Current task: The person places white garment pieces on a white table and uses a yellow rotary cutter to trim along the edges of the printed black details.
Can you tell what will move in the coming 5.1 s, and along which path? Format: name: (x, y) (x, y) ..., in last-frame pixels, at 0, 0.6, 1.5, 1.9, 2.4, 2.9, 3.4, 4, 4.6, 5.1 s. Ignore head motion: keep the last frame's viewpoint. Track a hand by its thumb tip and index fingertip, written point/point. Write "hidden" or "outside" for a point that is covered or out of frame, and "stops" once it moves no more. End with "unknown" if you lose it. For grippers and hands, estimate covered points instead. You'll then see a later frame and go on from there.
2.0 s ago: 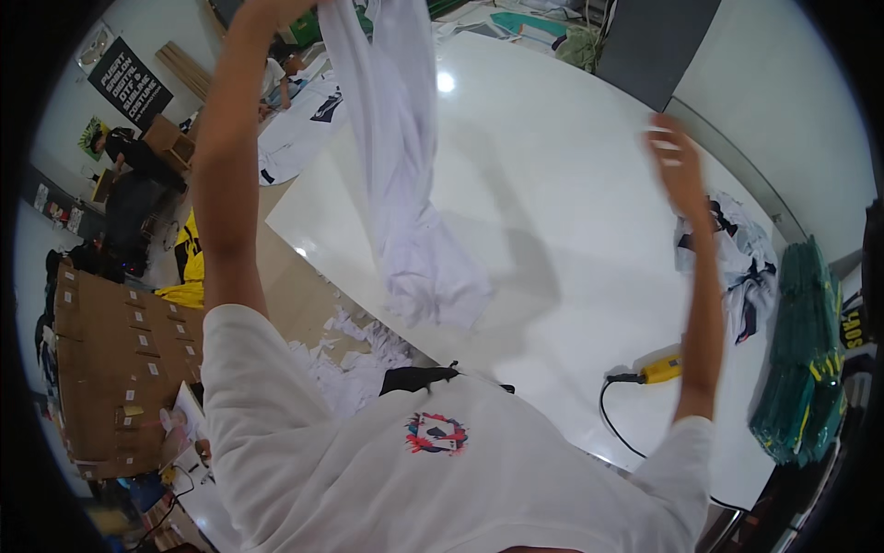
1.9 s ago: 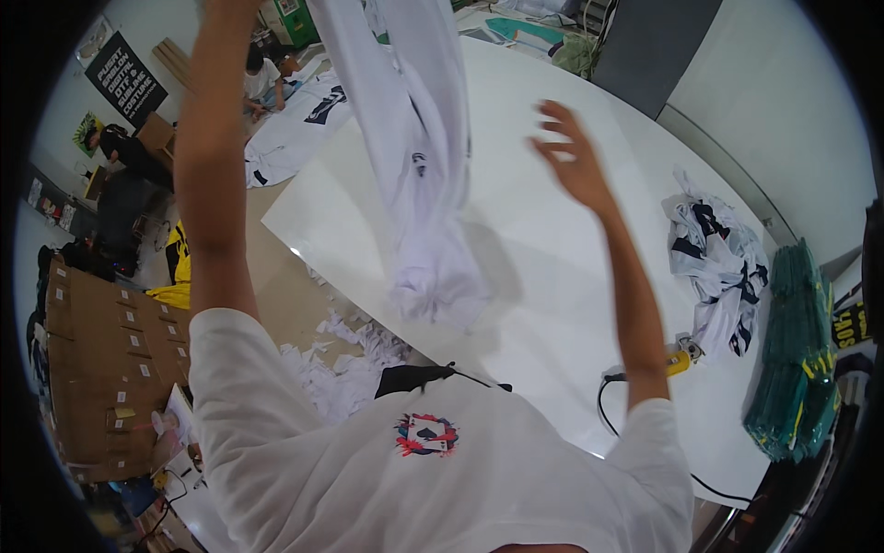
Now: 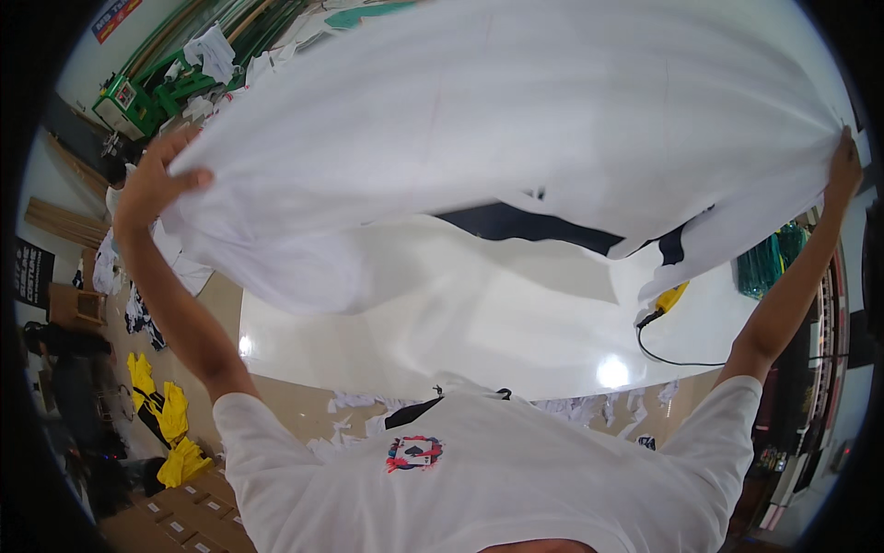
yellow electric rotary cutter: (670, 297) (670, 297) (670, 297) (670, 297) (670, 297) (670, 297) (670, 297) (670, 297) (683, 279) (665, 291)
long white fabric sheet with black printed stripes: (518, 145) (500, 231) (494, 210) (482, 276) (522, 152) (512, 130) (493, 204) (484, 206) (500, 221) (500, 221)
left hand: (205, 170)/(205, 140) (346, 138)/(337, 136) (394, 251)/(393, 255) (240, 231)/(227, 206) (230, 103)/(225, 93) (225, 162)/(230, 133) (337, 286)/(332, 276) (343, 285)/(311, 267) (389, 297)/(354, 277) (536, 333)/(527, 301)

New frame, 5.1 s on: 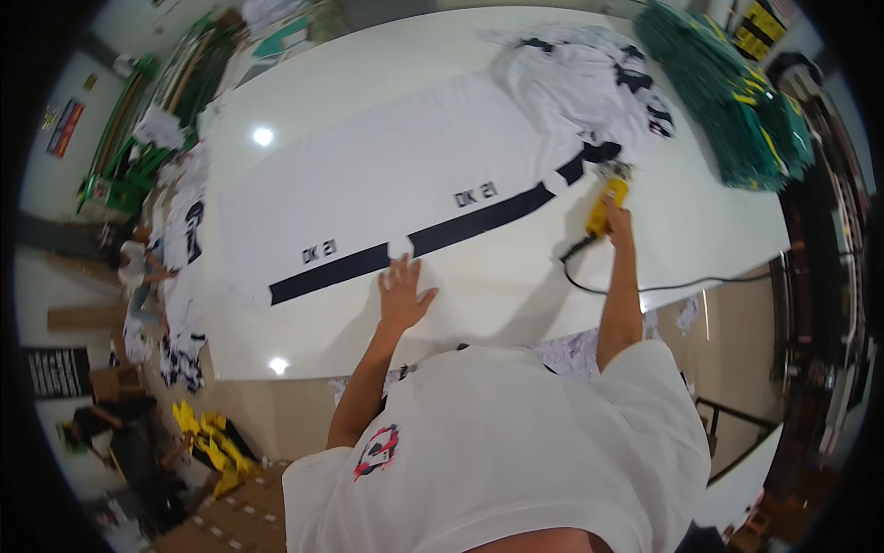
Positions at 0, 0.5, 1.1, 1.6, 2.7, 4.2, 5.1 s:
yellow electric rotary cutter: (608, 205) (557, 299) (432, 308) (416, 282) (397, 272) (405, 206) (393, 201)
left hand: (435, 291)/(416, 261) (317, 279)/(293, 263) (301, 300)/(273, 291) unknown
right hand: (604, 195)/(605, 207) (557, 311)/(568, 306) (446, 333)/(464, 310) (432, 307)/(449, 281) (412, 296)/(430, 274) (427, 221)/(441, 201) (425, 212)/(424, 189)

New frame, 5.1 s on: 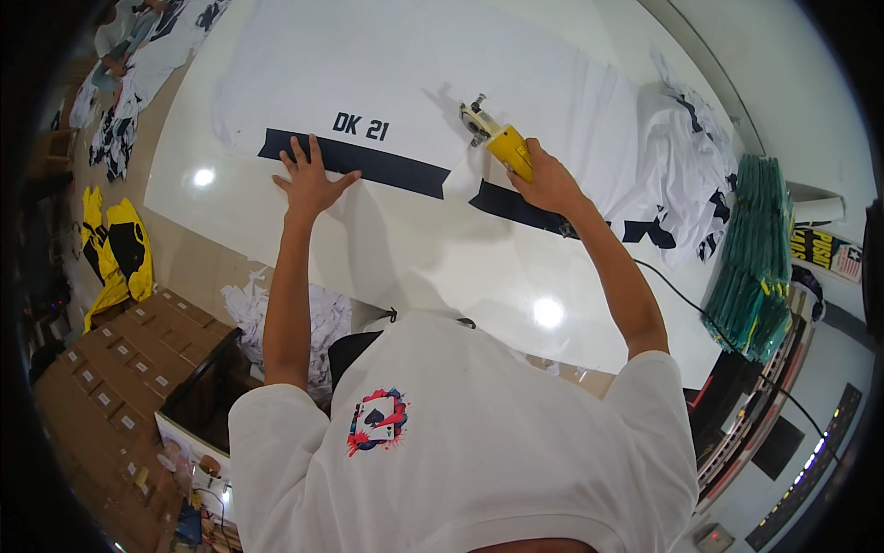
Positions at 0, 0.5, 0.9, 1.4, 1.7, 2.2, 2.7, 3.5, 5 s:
yellow electric rotary cutter: (504, 145) (484, 119) (470, 97) (464, 66) (462, 44) outside (451, 174) (417, 136) (424, 54)
white DK 21 garment panel with black stripe: hidden hidden hidden hidden hidden (327, 94) (303, 131) (296, 134) (293, 132)
right hand: (515, 173)/(528, 149) (488, 148)/(509, 130) (467, 123)/(494, 109) (456, 89)/(486, 80) (453, 63)/(483, 57) (467, 12)/(500, 9) (452, 198)/(477, 170) (414, 165)/(442, 141) (409, 76)/(447, 71)

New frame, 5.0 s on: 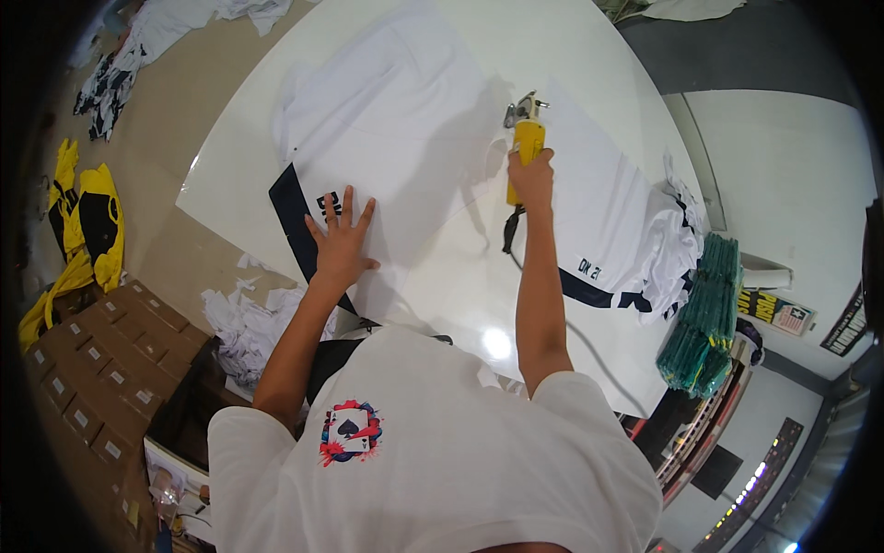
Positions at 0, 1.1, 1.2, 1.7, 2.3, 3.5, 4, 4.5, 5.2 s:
yellow electric rotary cutter: (528, 138) (561, 277) (540, 265) (525, 307) (474, 308) (483, 241) (481, 204) (482, 162) (485, 130)
white DK 21 garment panel with black stripe: (387, 173) (456, 86) (446, 95) (429, 104) (415, 125) (419, 112) (416, 108) (400, 109) (393, 105)
left hand: (371, 271)/(371, 201) (448, 117)/(435, 72) (426, 125)/(407, 79) (471, 232)/(484, 196) (407, 252)/(406, 210) (402, 249)/(403, 209) (403, 252)/(403, 211) (321, 130)/(298, 100) (307, 127)/(292, 98)
right hand: (513, 157)/(540, 159) (552, 289)/(561, 285) (531, 279)/(546, 273) (512, 326)/(532, 322) (468, 329)/(492, 314) (475, 268)/(502, 250) (473, 229)/(495, 220) (470, 188)/(495, 183) (468, 149)/(495, 152)

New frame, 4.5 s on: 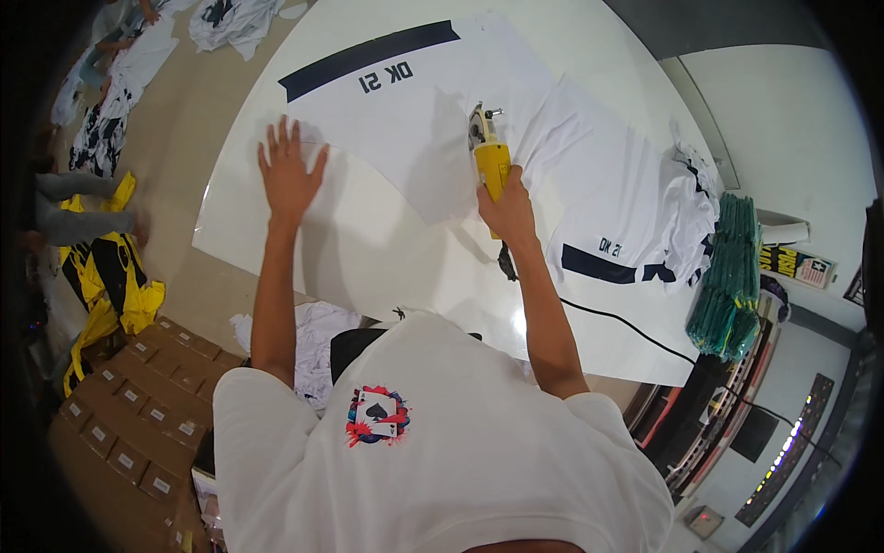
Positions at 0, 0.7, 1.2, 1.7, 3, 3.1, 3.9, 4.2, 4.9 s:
yellow electric rotary cutter: (490, 159) (488, 126) (494, 105) (512, 79) (509, 69) (506, 65) (484, 40) (483, 39) (545, 105)
right hand: (483, 186)/(507, 177) (475, 147)/(502, 146) (479, 121)/(509, 123) (497, 90)/(528, 95) (516, 90)/(531, 78) (512, 86)/(528, 74) (488, 63)/(507, 54) (482, 61)/(504, 53) (540, 119)/(560, 117)

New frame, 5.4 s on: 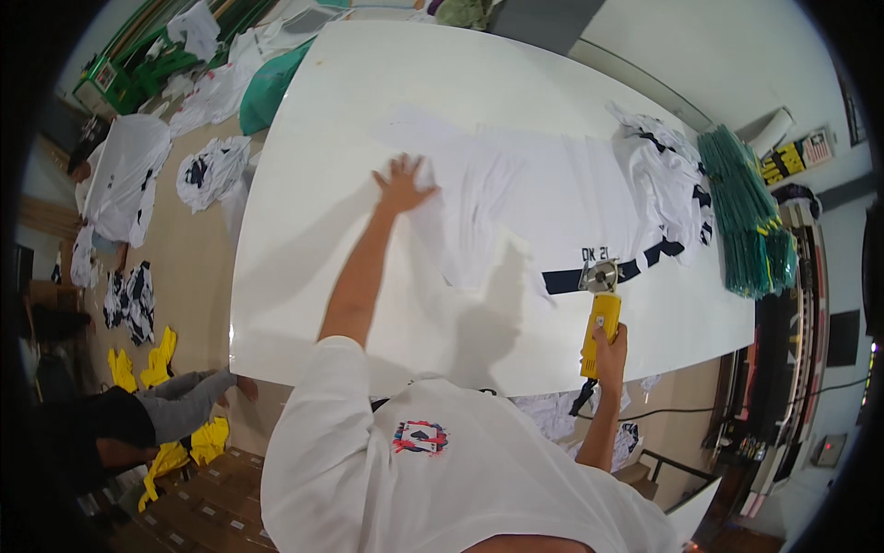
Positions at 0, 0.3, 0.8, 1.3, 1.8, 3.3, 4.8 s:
yellow electric rotary cutter: (604, 315) (620, 350) (638, 344) (623, 296) (587, 316) (563, 285) (564, 215)
long white fabric sheet with black printed stripes: (587, 200) (587, 200) (570, 210) (533, 201) (519, 204) stops
white fabric offcut: (456, 194) (517, 293) hidden hidden hidden hidden hidden
small white fabric scrap: hidden hidden hidden (536, 298) (535, 330) hidden hidden
left hand: (428, 191)/(415, 162) (501, 346)/(509, 336) (490, 184)/(478, 160) (433, 258)/(404, 218) (527, 347)/(535, 316) (462, 312)/(452, 280) (497, 275)/(463, 250)
right hand: (599, 327)/(606, 325) (615, 362)/(620, 359) (635, 355)/(642, 352) (623, 313)/(631, 302) (588, 336)/(601, 320) (563, 306)/(578, 291) (562, 232)/(579, 225)

